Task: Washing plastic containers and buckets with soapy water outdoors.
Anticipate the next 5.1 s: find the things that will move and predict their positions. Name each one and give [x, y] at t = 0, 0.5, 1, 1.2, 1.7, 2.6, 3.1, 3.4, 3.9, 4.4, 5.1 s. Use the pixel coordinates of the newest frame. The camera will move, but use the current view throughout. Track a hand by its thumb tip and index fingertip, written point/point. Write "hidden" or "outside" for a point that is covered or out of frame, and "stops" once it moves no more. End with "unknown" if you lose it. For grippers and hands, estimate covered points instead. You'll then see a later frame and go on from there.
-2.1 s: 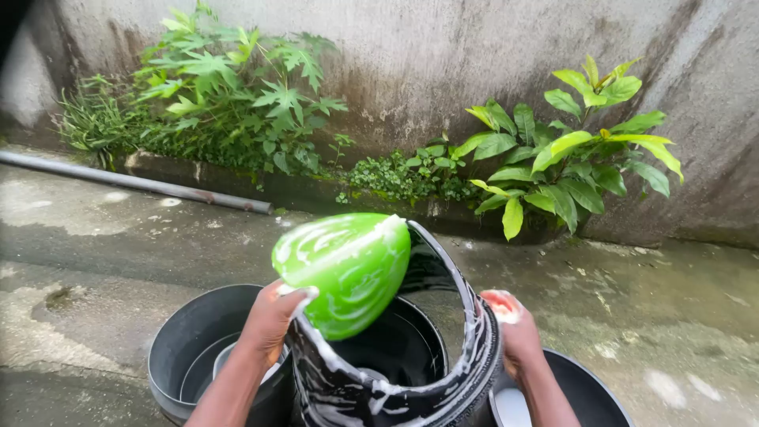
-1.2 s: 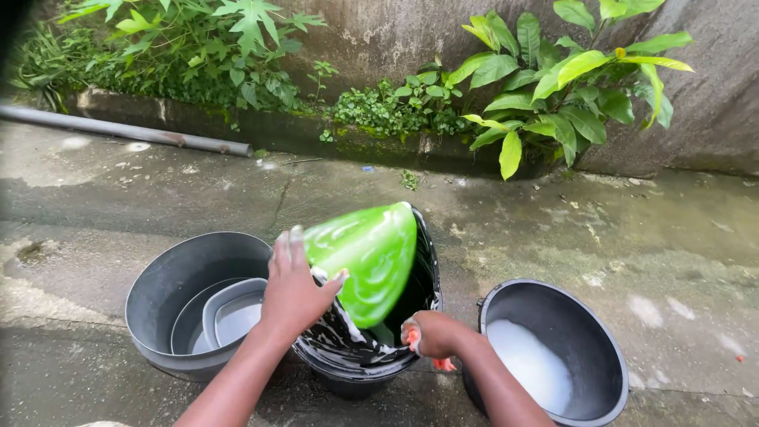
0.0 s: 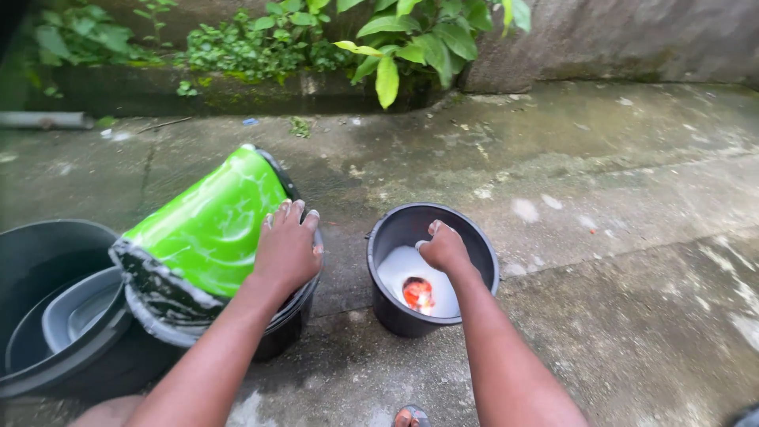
black bin lid with green swing flap: [213, 243] [213, 243] [213, 243] [213, 243] [213, 243] [213, 243] [215, 260] [231, 248] [245, 242] [245, 253] [233, 250]
clear square plastic container: [83, 311] [83, 311] [83, 311] [102, 322] [80, 325] outside [231, 178] [290, 174] [300, 155] [295, 144] [301, 141]
left hand: [317, 248]/[312, 213] [165, 247]/[144, 210] outside outside outside outside [150, 219]/[134, 201] [239, 229]/[201, 201] [259, 216]/[217, 183] [278, 211]/[243, 167] [260, 196]/[264, 168]
right hand: [421, 245]/[434, 227] [229, 251]/[225, 240] [96, 303]/[96, 287] [113, 299]/[108, 265] [82, 295]/[90, 284] [96, 192]/[116, 194] [295, 136]/[289, 135] [335, 124]/[344, 116] [341, 109]/[345, 113] [328, 97]/[344, 96] [326, 101]/[355, 89]

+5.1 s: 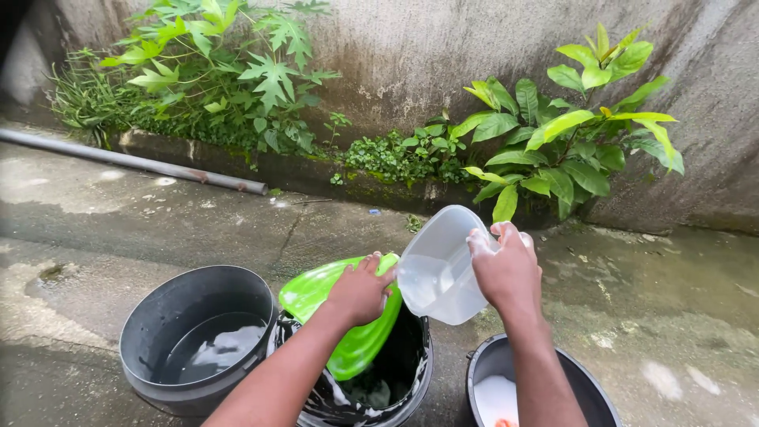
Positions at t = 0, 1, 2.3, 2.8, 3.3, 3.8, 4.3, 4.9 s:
black bin lid with green swing flap: [350, 332] [360, 348] [354, 352] [354, 349] [369, 339] [372, 339] [358, 336] [364, 288]
clear square plastic container: [448, 264] [409, 286] [385, 295] [392, 304] [417, 303] [395, 281] [411, 282] [429, 275]
left hand: [386, 291]/[395, 267] [356, 327]/[337, 286] [313, 303]/[321, 296] [318, 306]/[314, 315] [343, 274]/[348, 276] [338, 277]/[337, 267] [281, 333]/[274, 329] [302, 313]/[306, 314]
right hand: [475, 235]/[499, 227] [437, 250]/[453, 241] [408, 255]/[430, 238] [422, 263]/[442, 248] [450, 267]/[473, 252] [420, 246]/[448, 230] [445, 245]/[461, 240] [473, 245]/[472, 246]

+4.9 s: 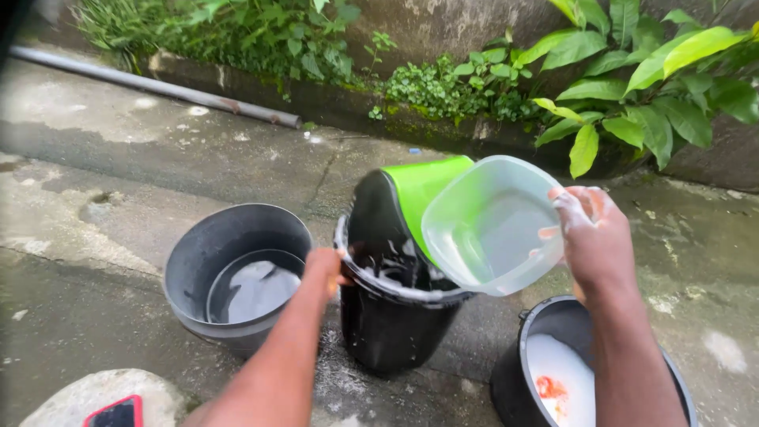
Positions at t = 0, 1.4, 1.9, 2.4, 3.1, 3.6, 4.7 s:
black bin lid with green swing flap: [406, 231] [416, 175] [423, 223] [436, 244] [427, 250] [414, 243] [414, 238]
clear square plastic container: [495, 225] [508, 176] [550, 134] [570, 137] [541, 80] [536, 102] [258, 229]
left hand: [340, 253]/[344, 254] [419, 180]/[396, 152] [461, 212]/[425, 175] [477, 241]/[439, 197] [475, 214]/[464, 171] [454, 238]/[405, 204] [192, 270]/[186, 256]
right hand: [558, 193]/[553, 194] [561, 154]/[554, 159] [574, 120]/[596, 110] [594, 129]/[629, 113] [528, 94]/[567, 54] [547, 104]/[585, 73] [256, 224]/[282, 196]

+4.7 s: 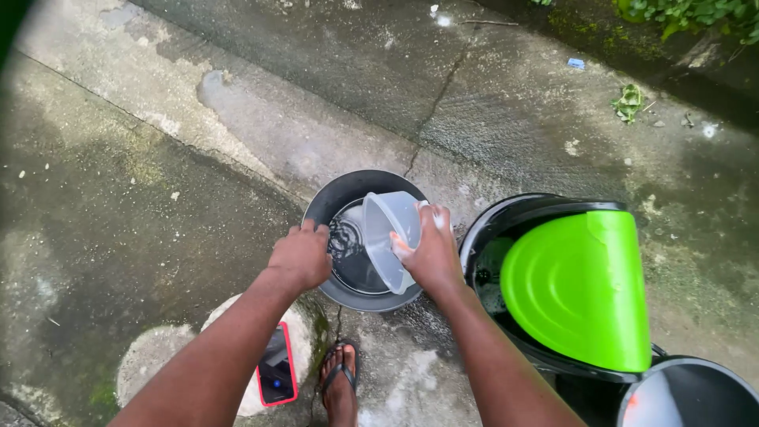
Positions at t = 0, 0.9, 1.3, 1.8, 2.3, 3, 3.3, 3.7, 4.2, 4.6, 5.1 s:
black bin lid with green swing flap: [563, 288] [563, 288] [563, 288] [563, 288] [536, 281] [507, 270] [532, 281] [542, 279] [563, 261] [556, 257] [558, 265]
clear square plastic container: [394, 241] [361, 252] [386, 254] [714, 359] outside outside outside outside outside outside outside
left hand: [327, 260]/[320, 236] [318, 262]/[319, 245] [322, 237]/[313, 246] [548, 245]/[544, 221] [597, 228]/[597, 199] [604, 270]/[607, 249] [621, 377]/[611, 329] [626, 385]/[629, 334] [723, 317]/[678, 286] [719, 308]/[688, 280] [711, 310]/[690, 272]
right hand: [393, 237]/[422, 202] [366, 251]/[386, 223] [435, 264]/[439, 243] outside outside outside outside outside outside outside outside

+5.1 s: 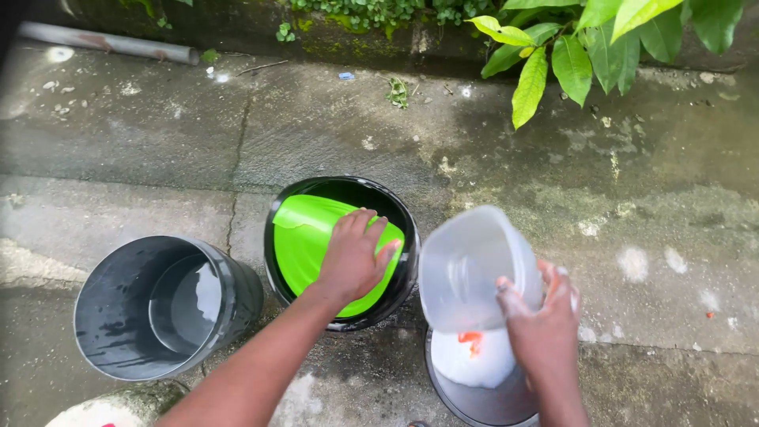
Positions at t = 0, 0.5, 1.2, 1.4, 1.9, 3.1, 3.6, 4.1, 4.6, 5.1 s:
black bin lid with green swing flap: [339, 251] [373, 255] [373, 255] [373, 255] [373, 255] [373, 255] [373, 255] [373, 255] [345, 254] [346, 237]
clear square plastic container: [478, 270] [233, 220] [166, 294] [196, 317] [88, 316] [175, 306] [177, 321] [179, 310] [412, 274] [482, 271]
left hand: [394, 244]/[380, 220] [180, 239]/[177, 251] [175, 316]/[164, 312] [170, 328]/[163, 321] [77, 335]/[60, 337] [134, 332]/[120, 335] [128, 354]/[127, 352] [131, 333]/[143, 315] [309, 238]/[324, 217] [339, 330]/[346, 313]
right hand: [504, 284]/[546, 263] [280, 230]/[297, 206] [195, 295]/[213, 278] [195, 289]/[214, 279] [220, 275]/[211, 291] [188, 293]/[193, 268] [190, 317]/[204, 281] [186, 313]/[225, 271] [450, 274]/[477, 239] [526, 292]/[534, 268]

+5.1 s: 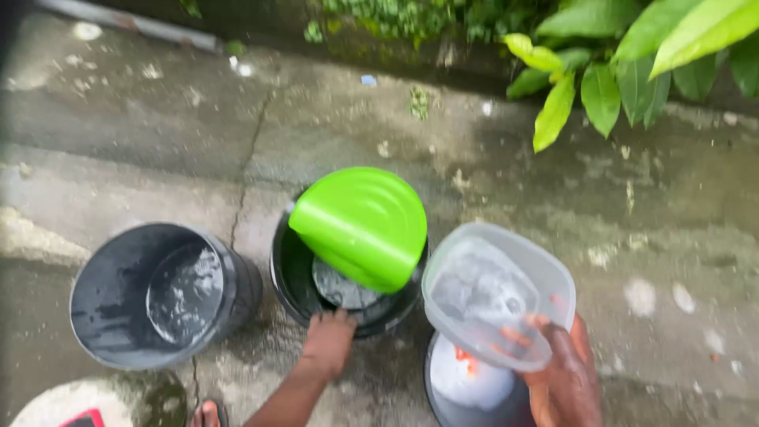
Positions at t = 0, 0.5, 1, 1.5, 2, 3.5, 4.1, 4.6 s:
black bin lid with green swing flap: [353, 243] [354, 209] [371, 205] [351, 206] [354, 199] [375, 191] [369, 185] [363, 204]
clear square plastic container: [498, 297] [527, 299] [507, 293] [426, 317] [389, 297] [432, 307] [409, 273] [405, 306]
left hand: [340, 339]/[348, 322] [352, 296]/[358, 268] [305, 229]/[300, 189] [295, 254]/[287, 229] [303, 259]/[308, 224] [311, 251]/[316, 218] [317, 233]/[314, 206] [306, 296]/[297, 250]
right hand: [545, 324]/[552, 299] [576, 333]/[586, 305] [564, 327]/[579, 294] [473, 331]/[490, 298] [425, 303]/[464, 262] [450, 296]/[494, 278] [429, 258]/[468, 251] [425, 298]/[466, 283]

